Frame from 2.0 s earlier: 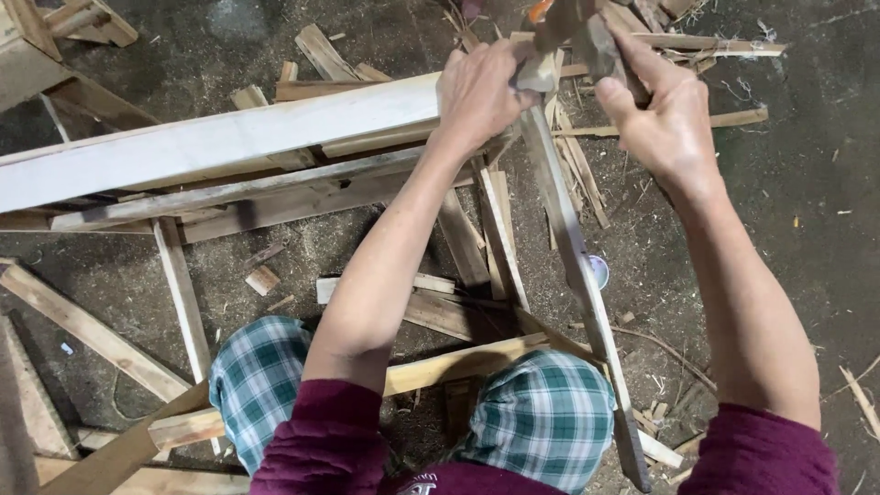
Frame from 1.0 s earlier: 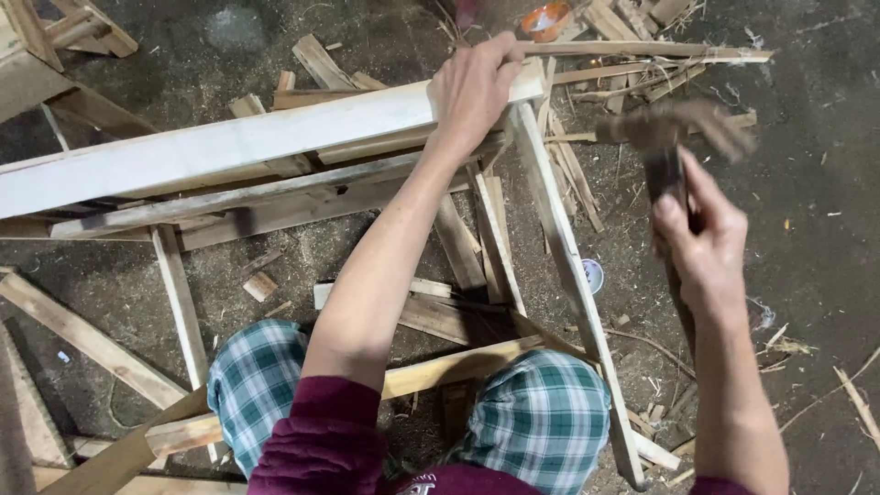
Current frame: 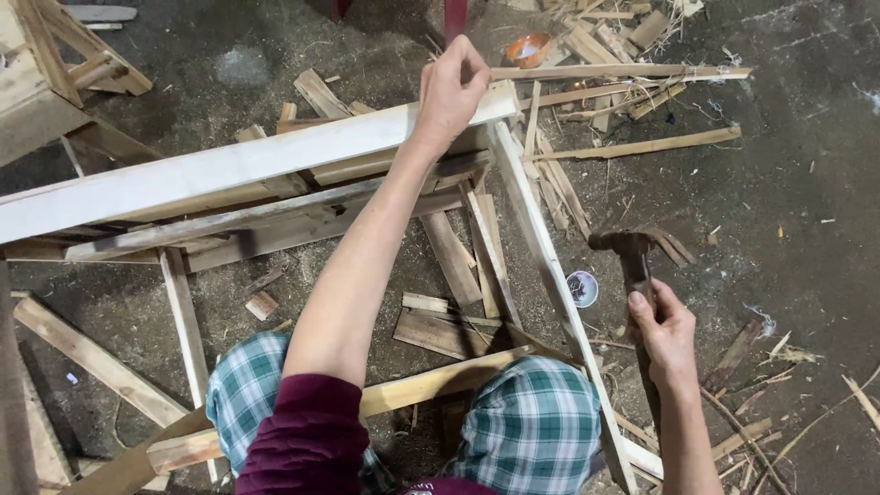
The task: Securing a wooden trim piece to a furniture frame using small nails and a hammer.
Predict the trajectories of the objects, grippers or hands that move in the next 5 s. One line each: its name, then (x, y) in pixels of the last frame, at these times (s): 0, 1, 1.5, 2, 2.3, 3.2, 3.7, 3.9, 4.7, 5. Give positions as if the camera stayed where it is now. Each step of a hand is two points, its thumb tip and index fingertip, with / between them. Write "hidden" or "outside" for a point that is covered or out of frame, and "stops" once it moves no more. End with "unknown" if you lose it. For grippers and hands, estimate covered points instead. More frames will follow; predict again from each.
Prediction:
claw hammer: (639, 296) (625, 300) (625, 274) (575, 101) (565, 88) (572, 106) (573, 83) (562, 98) (574, 87) (564, 93)
left hand: (481, 75)/(484, 76) (501, 70)/(504, 77) (506, 79)/(501, 86) (487, 78)/(495, 89) (487, 80)/(494, 85) (498, 78)/(501, 83) (473, 98)/(490, 99) (478, 87)/(491, 93) (480, 91)/(495, 96) (489, 84)/(495, 97)
right hand: (631, 297)/(633, 280) (617, 304)/(619, 288) (617, 278)/(617, 260) (567, 110)/(573, 50) (557, 101)/(561, 40) (564, 120)/(572, 63) (557, 97)/(567, 40) (553, 109)/(558, 50) (560, 102)/(569, 44) (554, 106)/(564, 51)

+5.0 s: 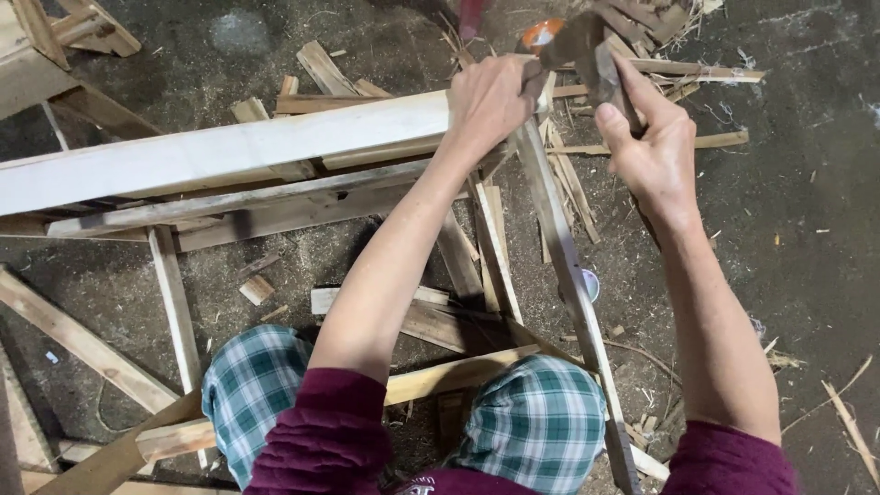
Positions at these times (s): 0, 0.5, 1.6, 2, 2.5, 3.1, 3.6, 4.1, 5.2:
claw hammer: (615, 96) (629, 80) (629, 94) (653, 114) (672, 166) (625, 108) (631, 90) (630, 95) (637, 87)
left hand: (519, 76)/(524, 90) (504, 86)/(513, 90) (520, 74)/(517, 94) (533, 87)/(550, 68) (518, 71)/(556, 60) (519, 105)/(529, 83) (511, 107)/(509, 88) (508, 104)/(527, 63) (507, 112)/(517, 71)
right hand: (603, 109)/(618, 49) (612, 91)/(622, 31) (613, 101)/(627, 43) (645, 108)/(658, 45) (662, 161)/(676, 113) (614, 120)/(626, 55) (612, 105)/(632, 39) (623, 109)/(629, 42) (626, 109)/(637, 39)

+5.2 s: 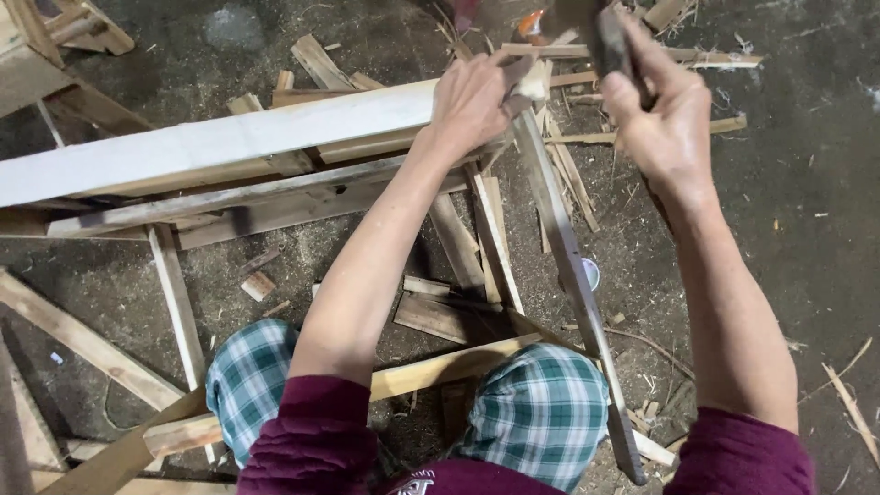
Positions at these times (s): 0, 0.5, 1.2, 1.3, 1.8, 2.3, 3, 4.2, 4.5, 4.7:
claw hammer: (622, 69) (651, 63) (614, 77) (616, 77) (644, 66) (594, 71) (615, 82) (619, 74) (633, 53) (598, 65)
left hand: (496, 100)/(505, 59) (506, 96)/(516, 70) (520, 99)/(535, 56) (522, 99)/(531, 50) (512, 98)/(504, 95) (513, 96)/(506, 89) (514, 94)/(519, 81) (516, 101)/(512, 57) (509, 100)/(511, 71) (515, 92)/(512, 75)
right hand: (611, 92)/(620, 20) (635, 59)/outside (601, 88)/(611, 26) (605, 88)/(614, 23) (623, 46)/(619, 24) (595, 72)/(594, 19) (602, 89)/(611, 30) (605, 83)/(610, 21) (614, 71)/(612, 2) (595, 82)/(594, 20)

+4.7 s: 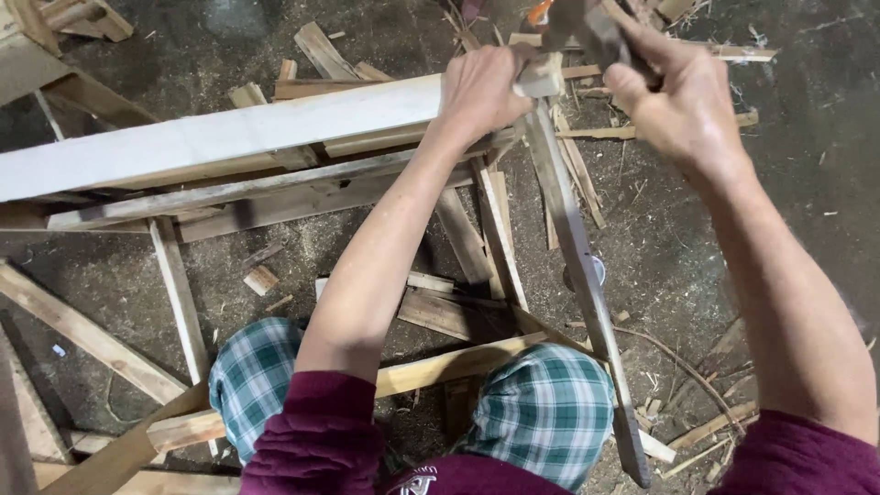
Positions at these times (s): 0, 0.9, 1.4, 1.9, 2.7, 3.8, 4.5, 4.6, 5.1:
claw hammer: (622, 62) (613, 79) (649, 112) (731, 315) (630, 376) hidden hidden hidden hidden
small white bowl of nails: (594, 271) (594, 271) (594, 271) (594, 271) (594, 271) (594, 271) (590, 275) (590, 275) (615, 271)
left hand: (528, 87)/(525, 69) (521, 94)/(517, 80) (521, 102)/(539, 49) (515, 105)/(531, 54) (477, 99)/(496, 73) (502, 105)/(548, 36) (478, 97)/(494, 56) (481, 100)/(493, 54) (492, 108)/(499, 61)
right hand: (618, 79)/(619, 14) (617, 82)/(619, 28) (641, 118)/(642, 63) (721, 308)/(715, 296) (625, 382)/(640, 379) (582, 276)/(582, 271) (583, 282)/(596, 290) (582, 282)/(594, 292) (612, 280)/(623, 272)

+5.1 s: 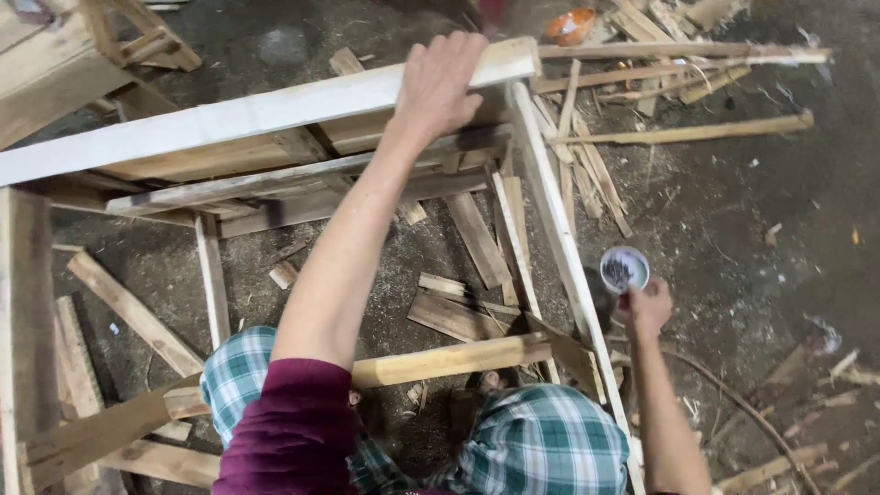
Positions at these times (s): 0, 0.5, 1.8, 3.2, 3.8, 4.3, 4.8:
small white bowl of nails: (624, 269) (590, 243) (300, 280) (307, 279) (309, 278) (319, 282) (319, 274)
left hand: (477, 96)/(479, 50) (505, 115)/(508, 70) (368, 257)/(385, 247) (380, 259)/(395, 249) (367, 268)/(394, 257) (387, 266)/(401, 262) (361, 243)/(367, 240)
right hand: (632, 287)/(647, 280) (624, 257)/(624, 224) (418, 281)/(417, 251) (427, 286)/(426, 255) (423, 284)/(423, 256) (426, 286)/(428, 261) (434, 281)/(435, 253)

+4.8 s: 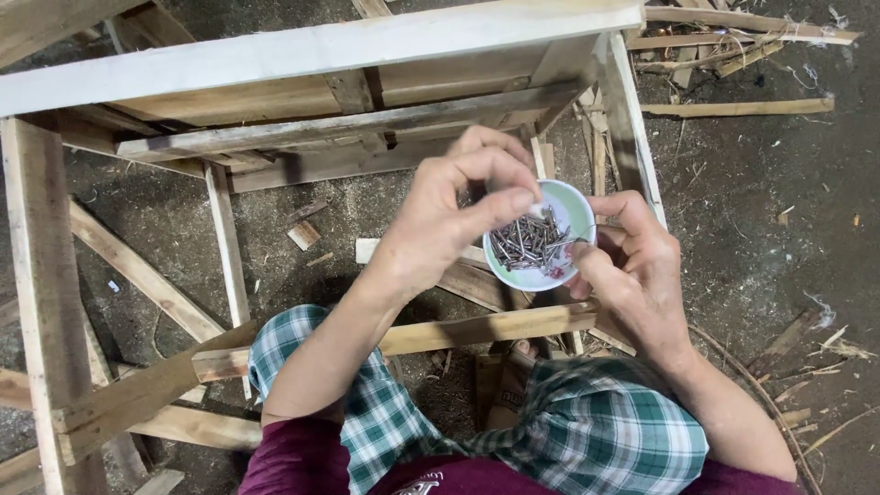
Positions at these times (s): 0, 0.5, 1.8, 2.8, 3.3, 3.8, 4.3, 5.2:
small white bowl of nails: (539, 235) (541, 238) (533, 246) (539, 240) (540, 236) (539, 238) (580, 220) (710, 228)
small steel nail: (536, 210) (525, 201) hidden (540, 222) (536, 217) (534, 224) (498, 143) hidden
left hand: (531, 202)/(533, 199) (521, 193)/(528, 185) (511, 237)/(531, 225) (538, 215)/(539, 224) (533, 213)/(536, 224) (536, 230)/(541, 223) (493, 139)/(488, 132) outside
right hand: (577, 247)/(574, 217) (577, 249)/(577, 219) (566, 255)/(562, 226) (575, 249)/(576, 223) (575, 247)/(577, 222) (579, 252)/(580, 224) (618, 238)/(621, 208) (726, 253)/(736, 240)

